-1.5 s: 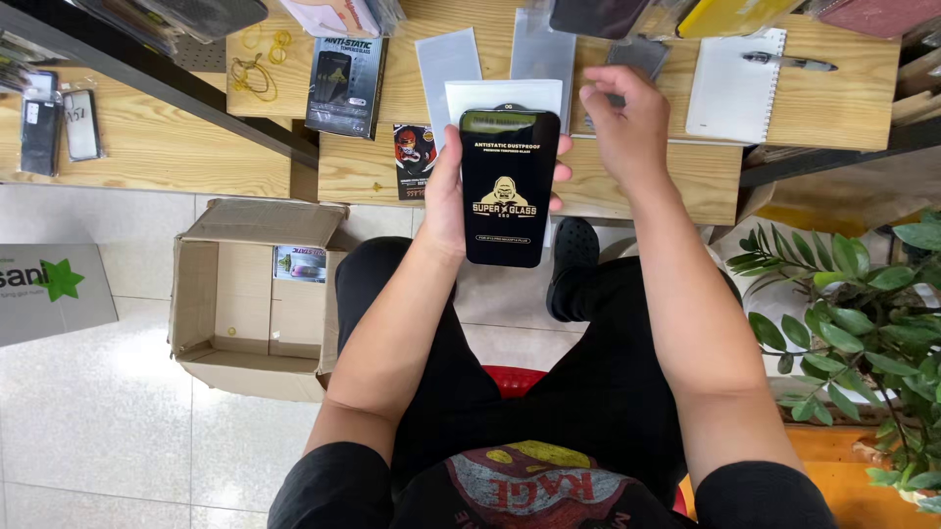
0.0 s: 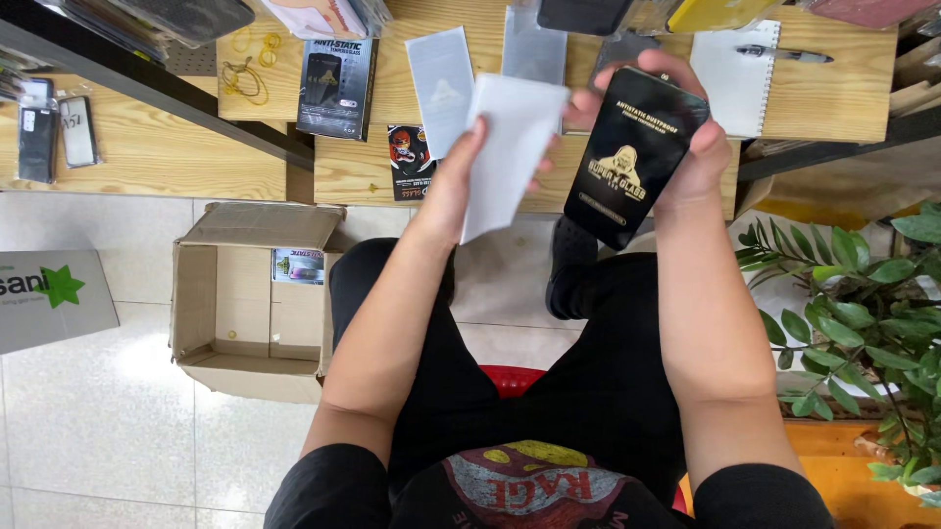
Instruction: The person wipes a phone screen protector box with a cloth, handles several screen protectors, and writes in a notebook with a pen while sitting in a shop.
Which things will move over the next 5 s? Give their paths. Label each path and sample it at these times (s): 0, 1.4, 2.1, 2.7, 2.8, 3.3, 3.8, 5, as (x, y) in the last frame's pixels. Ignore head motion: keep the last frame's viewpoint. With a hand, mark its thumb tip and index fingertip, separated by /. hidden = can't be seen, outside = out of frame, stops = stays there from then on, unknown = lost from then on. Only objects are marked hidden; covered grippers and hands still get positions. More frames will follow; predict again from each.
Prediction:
black Super X Glass screen protector: (635, 159) (621, 160) (677, 114) (666, 119) (664, 120) (646, 121) (596, 136) hidden
white translucent protector sleeve: (509, 153) (514, 161) (536, 188) (554, 247) (554, 253) (566, 256) (561, 229) (525, 121)
left hand: (482, 121)/(537, 114) (498, 176)/(533, 121) (537, 163)/(540, 160) (561, 224)/(555, 226) (559, 230)/(559, 234) (581, 227)/(590, 220) (568, 183)/(577, 182) (501, 117)/(442, 119)
right hand: (705, 131)/(644, 61) (689, 116)/(629, 70) (775, 50)/(711, 11) (756, 50)/(687, 12) (752, 54)/(679, 11) (730, 55)/(681, 1) (659, 75)/(619, 41) (545, 117)/(599, 123)

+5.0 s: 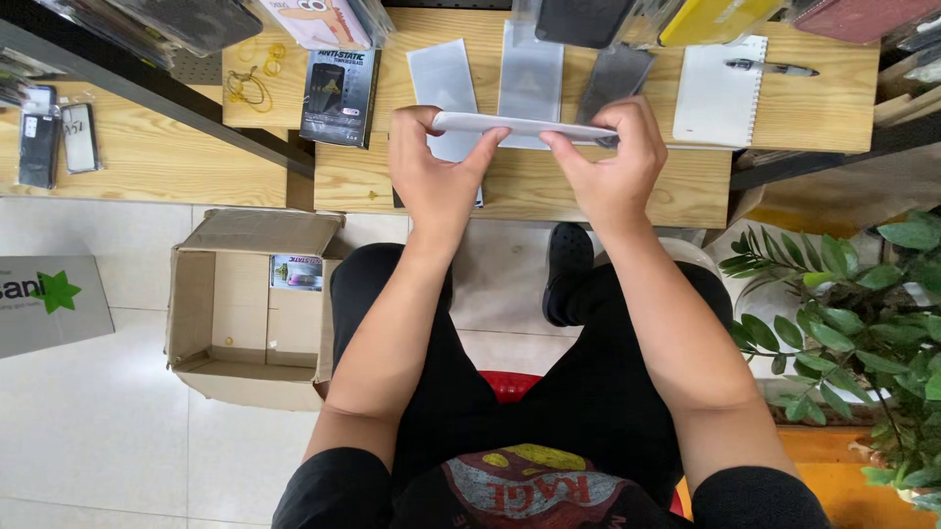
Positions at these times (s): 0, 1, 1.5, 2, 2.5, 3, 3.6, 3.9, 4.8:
white translucent protector sleeve: (525, 129) (525, 125) (528, 137) (521, 139) (539, 87) (521, 93) (522, 90) (529, 86) (528, 115)
white translucent protector sleeve: (443, 88) (443, 88) (443, 88) (443, 88) (443, 88) (443, 88) (428, 120) (430, 133) outside
left hand: (501, 125)/(445, 127) (466, 108)/(434, 162) (460, 118)/(484, 114) (464, 118)/(477, 118) (471, 121)/(457, 105) (449, 117)/(433, 103) (459, 141)/(428, 130) (456, 140)/(443, 141) (500, 315)/(489, 281)
right hand: (543, 125)/(596, 132) (584, 110)/(622, 62) (578, 127)/(573, 104) (560, 143)/(562, 121) (538, 127)/(550, 122) (543, 134)/(565, 98) (532, 152)/(517, 124) (537, 162)/(530, 119) (547, 319)/(545, 299)

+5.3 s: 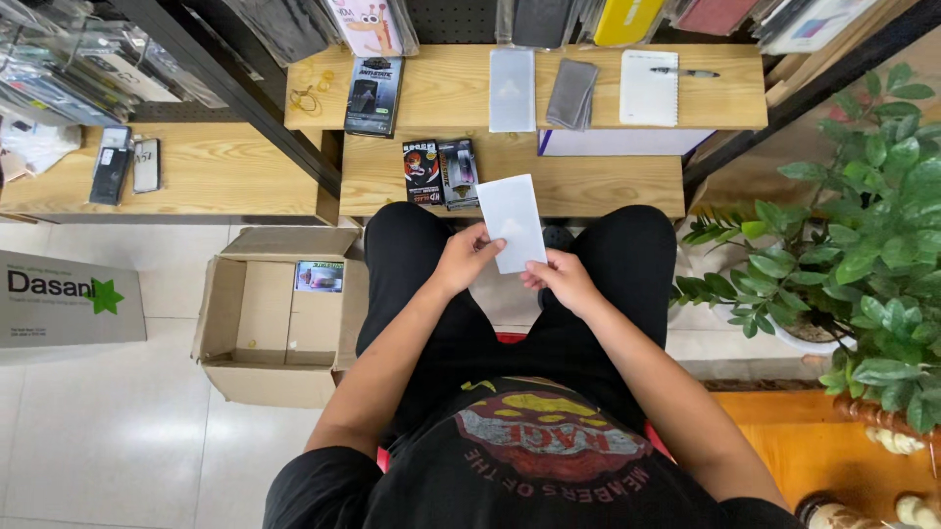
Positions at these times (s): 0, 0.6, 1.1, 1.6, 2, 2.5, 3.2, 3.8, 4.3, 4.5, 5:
white translucent protector sleeve: (512, 223) (495, 233) (498, 230) (491, 242) (517, 308) (527, 350) (544, 366) (503, 302) (475, 297) (486, 304) (485, 298)
black Super X Glass screen protector: hidden hidden (497, 176) (492, 174) (534, 237) (586, 216) (524, 314) (507, 296) (491, 288) (502, 294) (500, 294)
left hand: (504, 239)/(499, 243) (480, 219)/(492, 206) (466, 200)/(528, 201) (460, 209)/(532, 225) (493, 251)/(561, 281) (505, 302)/(578, 324) (496, 264)/(560, 279) (472, 265)/(528, 265) (446, 246)/(515, 251) (460, 258)/(528, 259) (458, 253)/(515, 253)
right hand: (527, 264)/(525, 267) (510, 270)/(508, 274) (509, 269)/(512, 263) (528, 271)/(528, 258) (578, 229)/(512, 213) (675, 166)/(611, 135) (587, 245)/(533, 221) (525, 318)/(514, 248) (505, 410)/(478, 358) (531, 347)/(514, 281) (485, 378)/(462, 317)

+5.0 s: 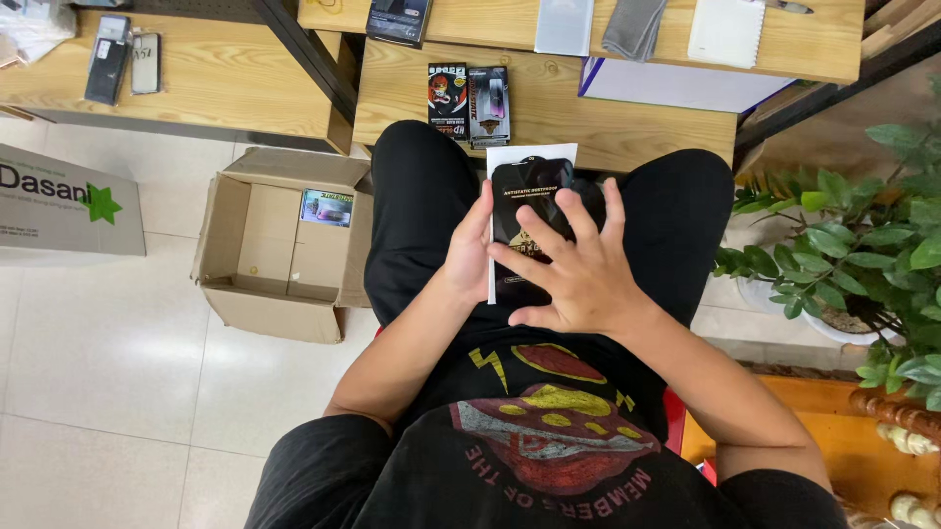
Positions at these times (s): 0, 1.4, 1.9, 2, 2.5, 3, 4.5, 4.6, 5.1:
white translucent protector sleeve: (531, 217) (515, 183) (496, 171) (491, 164) (465, 142) (484, 121) (449, 138) (448, 139) (491, 181)
black Super X Glass screen protector: (529, 232) (535, 252) (523, 241) (519, 238) (497, 214) (502, 209) (514, 194) (516, 198) (534, 199)
left hand: (487, 180)/(552, 187) (506, 202)/(554, 203) (490, 199)/(542, 205) (487, 183)/(550, 198) (478, 168)/(511, 167) (461, 157)/(528, 167) (455, 155)/(516, 123) (462, 155)/(517, 127) (510, 172)/(515, 140)
right hand: (504, 323)/(487, 252) (542, 260)/(521, 179) (549, 247)/(541, 153) (562, 244)/(553, 152) (530, 296)/(524, 204) (538, 330)/(533, 250) (528, 354)/(520, 295) (529, 354)/(519, 295) (558, 351)/(532, 285)

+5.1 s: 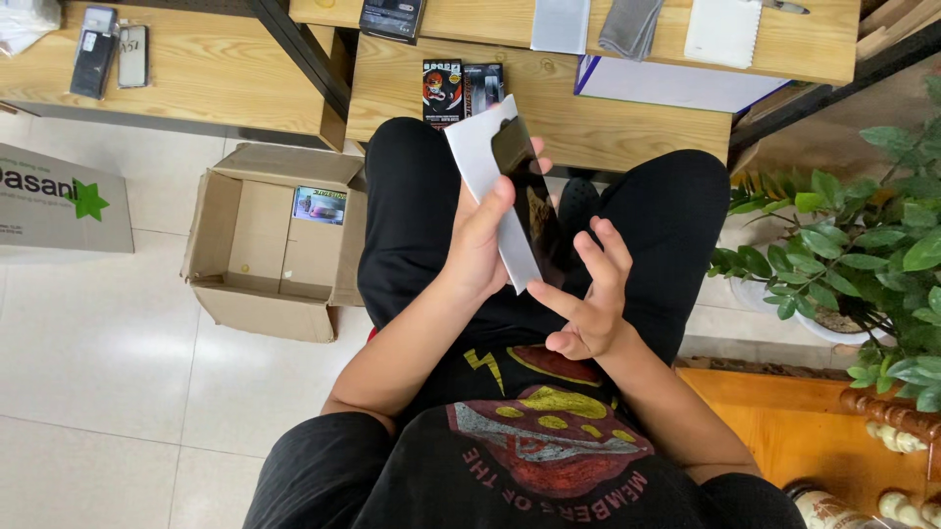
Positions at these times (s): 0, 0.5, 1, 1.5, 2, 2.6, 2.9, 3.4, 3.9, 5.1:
white translucent protector sleeve: (488, 184) (533, 227) (544, 237) (513, 223) (451, 174) (481, 176) (486, 211) (489, 222) (495, 231) (487, 246)
black Super X Glass screen protector: (531, 203) (566, 251) (574, 250) (551, 228) (527, 202) (568, 221) (612, 229) (612, 261) (621, 272) (642, 302)
left hand: (508, 175)/(512, 142) (564, 300)/(543, 164) (570, 315)/(553, 185) (551, 287)/(530, 161) (543, 260)/(506, 120) (566, 284)/(547, 162) (485, 191)/(486, 146) (520, 217)/(503, 187) (530, 229)/(514, 191) (532, 257)/(509, 196)
right hand: (554, 356)/(529, 289) (598, 336)/(553, 270) (621, 296)/(587, 216) (600, 235)/(578, 185) (555, 287)/(571, 199) (567, 279)/(626, 181) (599, 284)/(700, 163) (608, 316)/(710, 190) (631, 330)/(699, 204) (648, 369)/(723, 269)

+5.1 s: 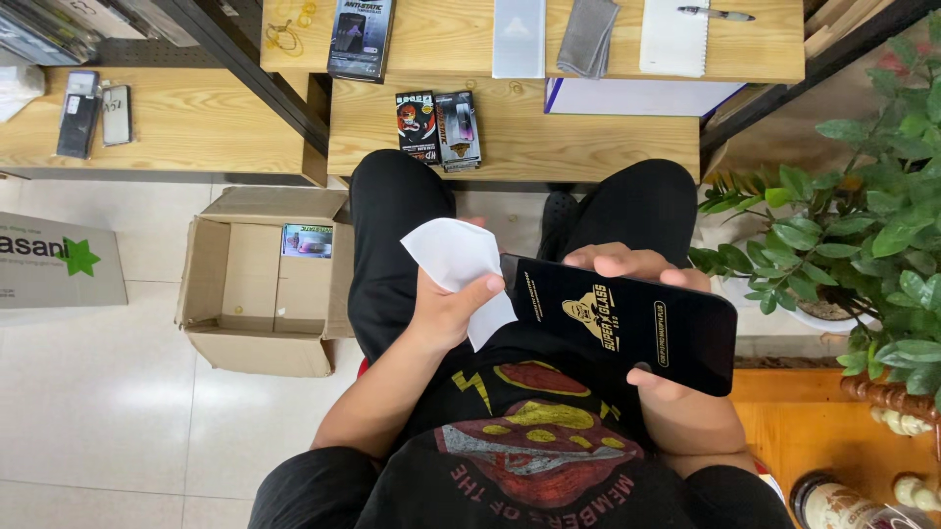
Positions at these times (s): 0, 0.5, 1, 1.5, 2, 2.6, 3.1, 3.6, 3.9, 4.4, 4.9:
black Super X Glass screen protector: (615, 317) (617, 320) (621, 323) (626, 324) (627, 328) (622, 331) (624, 329) (629, 330) (629, 330) (627, 333) (613, 304)
left hand: (507, 281)/(481, 223) (505, 282)/(482, 224) (503, 286)/(486, 233) (506, 293)/(485, 234) (508, 293)/(487, 230) (508, 289)/(494, 243) (506, 289)/(493, 259) (508, 290)/(495, 256) (506, 292)/(493, 260) (512, 298)/(490, 236) (490, 281)/(473, 230)
right hand: (625, 384)/(681, 282) (628, 388)/(680, 283) (632, 387)/(681, 276) (628, 410)/(698, 274) (640, 401)/(696, 282) (629, 407)/(686, 292) (631, 404)/(686, 289) (647, 400)/(693, 289) (637, 395)/(692, 286) (633, 400)/(692, 287) (646, 381)/(732, 260)

